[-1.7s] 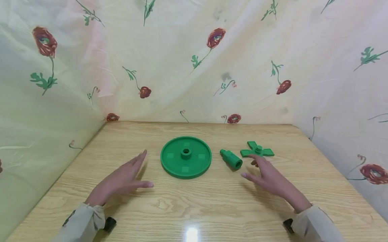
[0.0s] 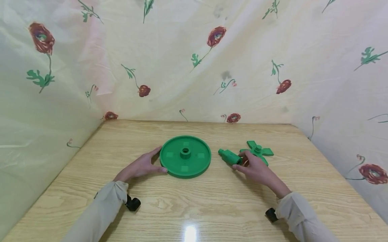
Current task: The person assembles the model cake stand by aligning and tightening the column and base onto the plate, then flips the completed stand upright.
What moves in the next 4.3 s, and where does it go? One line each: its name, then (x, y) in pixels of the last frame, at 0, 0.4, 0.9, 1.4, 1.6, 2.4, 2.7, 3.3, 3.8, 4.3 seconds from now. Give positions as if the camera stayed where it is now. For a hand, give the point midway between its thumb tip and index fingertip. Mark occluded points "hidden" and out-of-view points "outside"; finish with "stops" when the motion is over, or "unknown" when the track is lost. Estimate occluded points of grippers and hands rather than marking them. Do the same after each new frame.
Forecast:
green cylindrical column: (230, 157) (230, 156) (230, 153) (225, 150) (220, 148) (195, 142) (191, 143) (187, 144) stops
right hand: (242, 162) (243, 160) (243, 154) (237, 149) (231, 146) (205, 139) (200, 139) (194, 138) stops

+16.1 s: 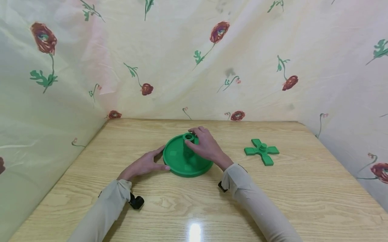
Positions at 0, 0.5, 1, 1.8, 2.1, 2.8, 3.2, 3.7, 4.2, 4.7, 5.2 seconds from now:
right hand: (193, 137) (193, 137) (193, 137) (193, 137) (193, 137) (193, 137) (193, 137) (193, 137) (193, 137) (196, 136) (210, 138)

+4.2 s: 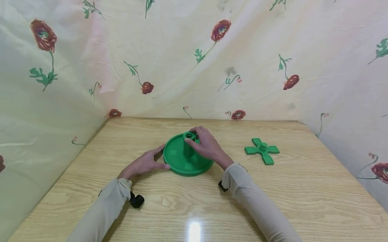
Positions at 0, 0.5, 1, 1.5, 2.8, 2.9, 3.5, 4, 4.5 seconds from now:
right hand: (194, 136) (197, 135) (211, 137) (227, 138) (268, 148) (269, 148) (275, 156) (274, 160) (275, 161)

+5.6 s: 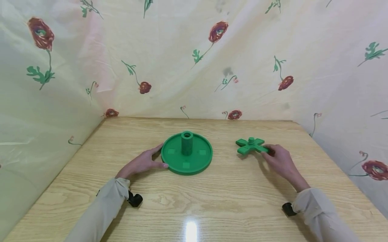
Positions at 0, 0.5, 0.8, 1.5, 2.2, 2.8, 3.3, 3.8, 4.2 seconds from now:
green cross-shaped base: (252, 145) (241, 139) (232, 133) (211, 129) (193, 126) (187, 131) stops
right hand: (269, 150) (259, 145) (251, 140) (229, 132) (211, 130) (207, 133) (205, 135) stops

